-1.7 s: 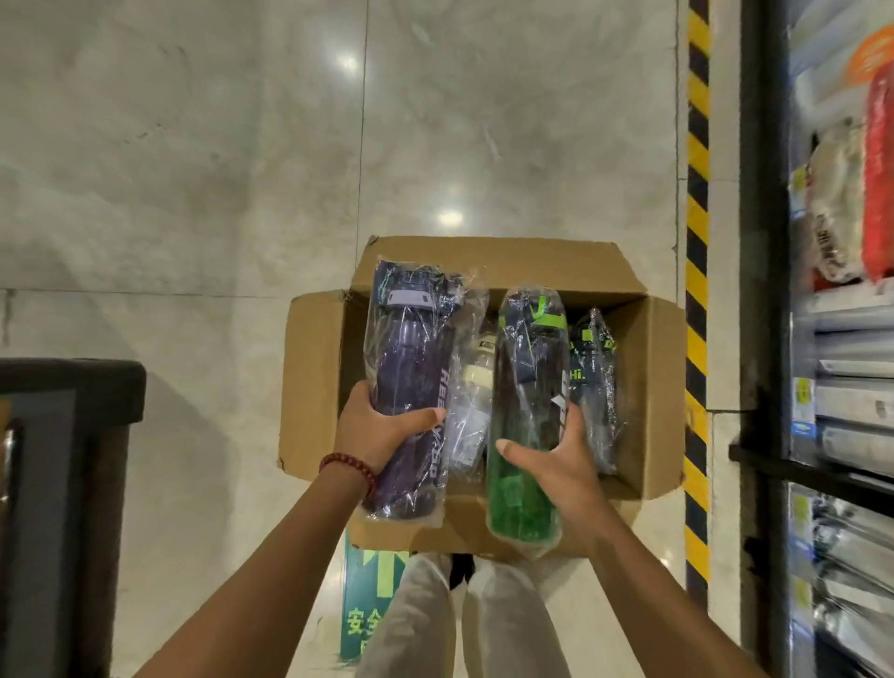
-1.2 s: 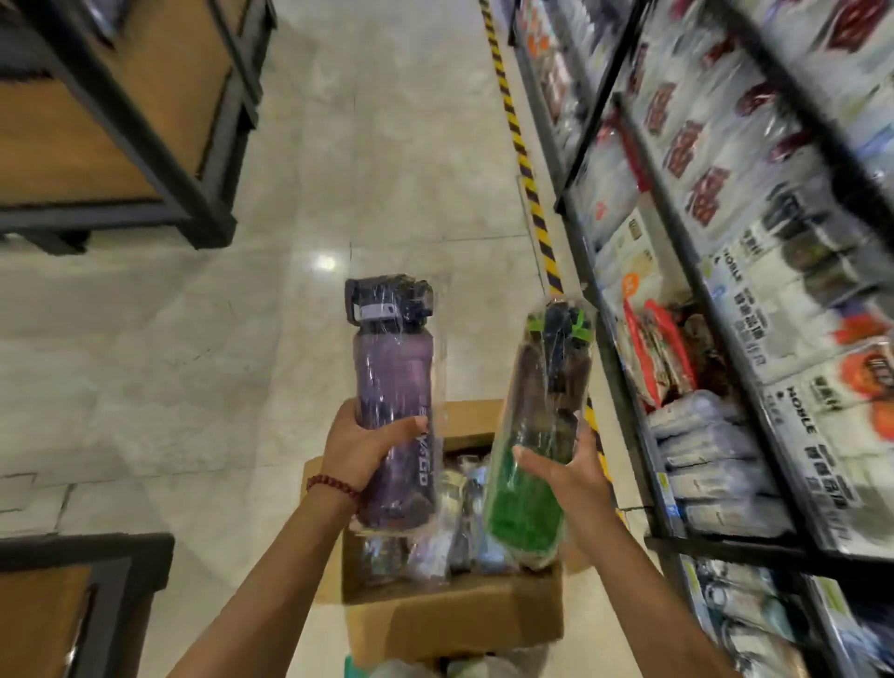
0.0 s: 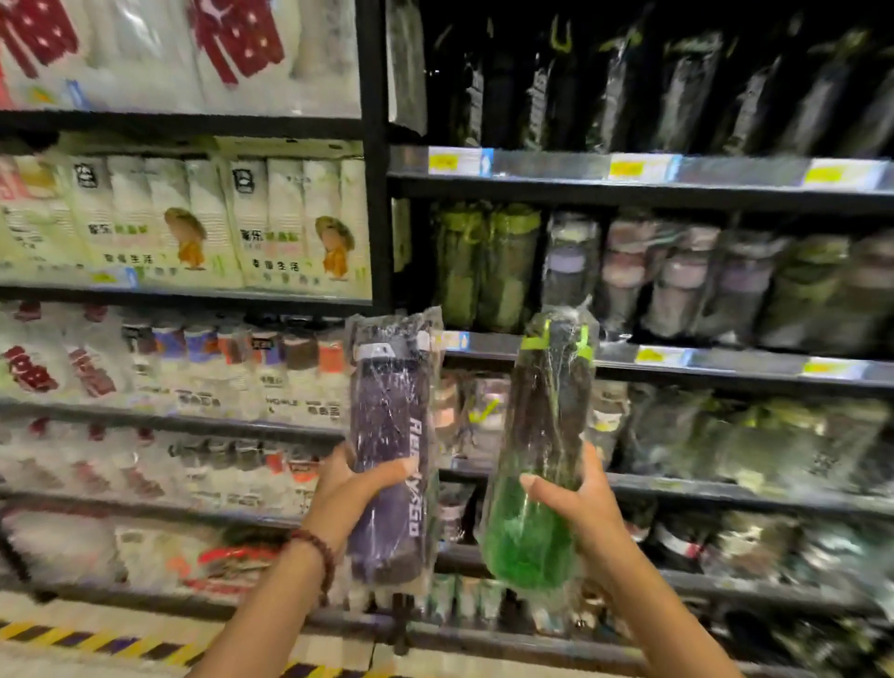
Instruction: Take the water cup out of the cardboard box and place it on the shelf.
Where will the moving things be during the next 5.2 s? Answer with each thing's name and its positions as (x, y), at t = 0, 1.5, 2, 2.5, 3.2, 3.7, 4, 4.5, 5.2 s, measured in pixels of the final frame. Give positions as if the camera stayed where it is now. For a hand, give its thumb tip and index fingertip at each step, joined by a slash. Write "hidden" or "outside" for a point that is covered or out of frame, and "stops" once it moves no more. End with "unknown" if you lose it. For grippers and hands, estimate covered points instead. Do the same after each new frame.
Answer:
purple ReadyGo bottle: (390, 450) (513, 280) (505, 267) (488, 268) (474, 267) (460, 276) (458, 276) stops
green gradient sport bottle: (542, 450) (605, 288) (608, 275) (586, 270) (565, 266) (553, 275) (541, 275) (525, 276) (527, 273)
left hand: (413, 469)/(393, 440) (548, 282)/(501, 282) (542, 272)/(509, 275) (526, 284)/(501, 274) (514, 287)/(479, 272) (492, 299)/(450, 274) (484, 304)/(447, 273) (479, 303)/(442, 276) (479, 304)/(432, 279)
right hand: (509, 469)/(563, 416) (594, 314)/(615, 265) (604, 304)/(625, 248) (585, 302)/(615, 252) (559, 301)/(581, 263) (529, 308)/(563, 276) (518, 310)/(552, 283) (507, 307)/(533, 290) (502, 302)/(543, 281)

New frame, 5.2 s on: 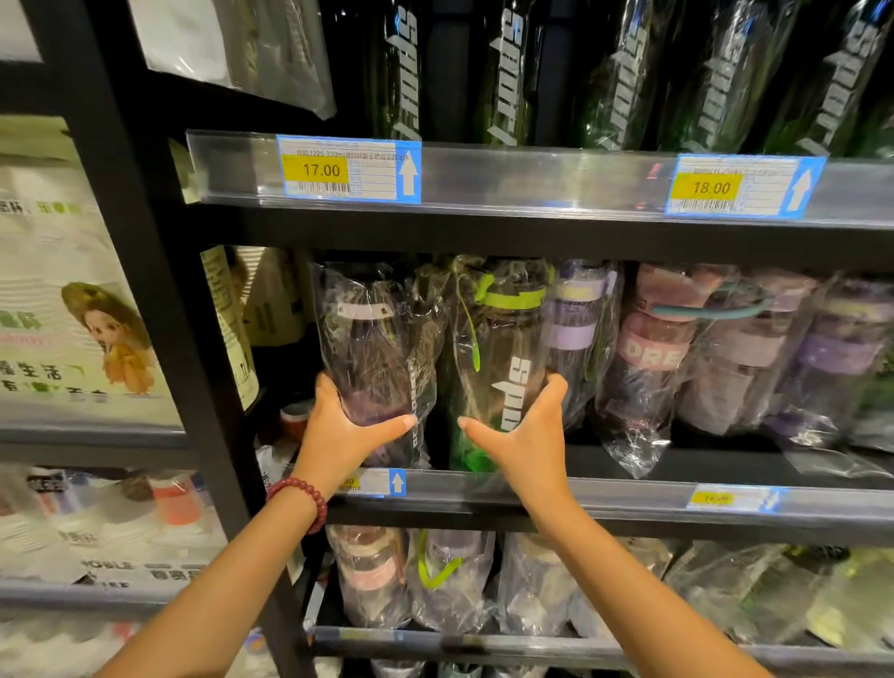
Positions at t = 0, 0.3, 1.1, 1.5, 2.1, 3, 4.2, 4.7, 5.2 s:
green gradient sport bottle: (500, 366) (500, 364) (489, 366) (488, 365) (488, 382) stops
left hand: (418, 420)/(340, 364) (429, 398)/(348, 362) (402, 417)/(362, 361) (408, 402)/(333, 357) (393, 423)/(331, 380) outside outside outside outside
right hand: (457, 416)/(527, 371) (469, 428)/(520, 381) (454, 437)/(517, 372) (460, 433)/(512, 389) (510, 422)/(542, 389) outside outside outside outside

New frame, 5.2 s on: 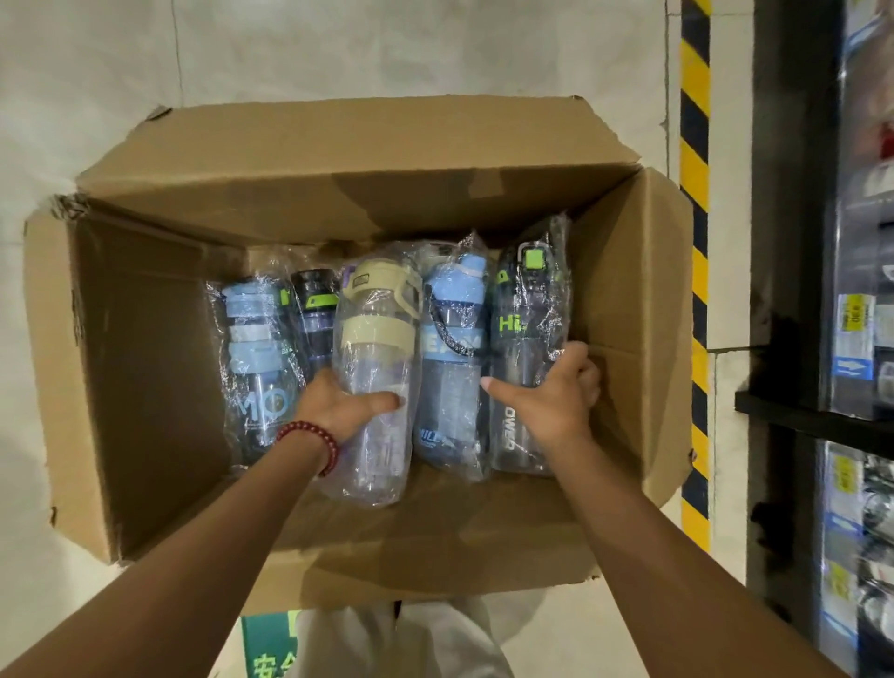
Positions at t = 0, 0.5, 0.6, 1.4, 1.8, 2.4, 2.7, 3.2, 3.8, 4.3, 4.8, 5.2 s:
clear bottle with cream lid: (374, 377) (348, 390) (326, 396) hidden hidden hidden hidden hidden hidden hidden hidden hidden
dark gray Hi bottle: (528, 356) (502, 380) (510, 380) hidden hidden hidden hidden hidden hidden hidden hidden hidden
left hand: (408, 402)/(342, 367) (382, 422)/(339, 382) (367, 432)/(317, 387) unknown
right hand: (483, 378)/(555, 351) (462, 398)/(560, 342) (458, 406)/(566, 333) unknown

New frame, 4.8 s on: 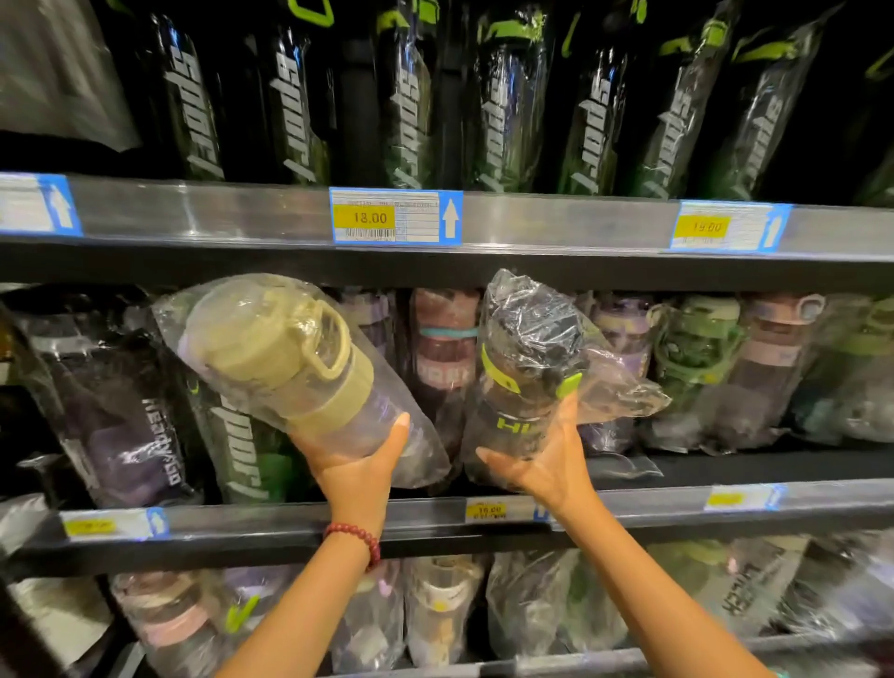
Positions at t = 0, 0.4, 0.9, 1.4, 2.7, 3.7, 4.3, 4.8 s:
clear bottle with cream lid: (321, 384) (340, 397) (363, 395) stops
dark gray Hi bottle: (524, 389) (510, 398) (494, 394) (499, 398) (488, 397) (477, 397) stops
left hand: (411, 416)/(322, 401) (418, 438)/(313, 406) (410, 435)/(335, 392) (419, 434)/(343, 392) (418, 433)/(339, 394) (416, 434)/(337, 396) (420, 443)/(339, 394) (402, 454)/(340, 394)
right hand: (480, 449)/(553, 369) (497, 398)/(519, 388) (464, 453)/(526, 383) (461, 463)/(522, 385) (484, 470)/(489, 394) (452, 430)/(490, 377) (445, 447)/(478, 402) (447, 451)/(485, 413)

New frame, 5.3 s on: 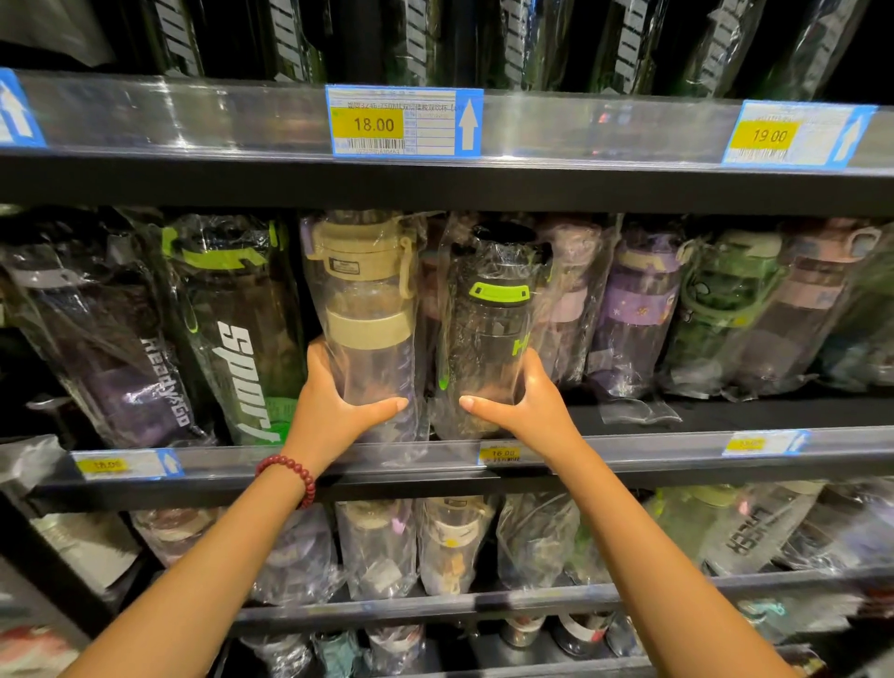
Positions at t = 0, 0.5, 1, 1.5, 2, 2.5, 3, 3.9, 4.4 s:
left hand: (406, 398)/(344, 334) (406, 403)/(339, 340) (404, 398)/(333, 340) (373, 515)/(296, 479) outside unknown
right hand: (461, 395)/(503, 369) (475, 397)/(512, 343) (481, 394)/(504, 354) (562, 482)/(563, 430) outside unknown

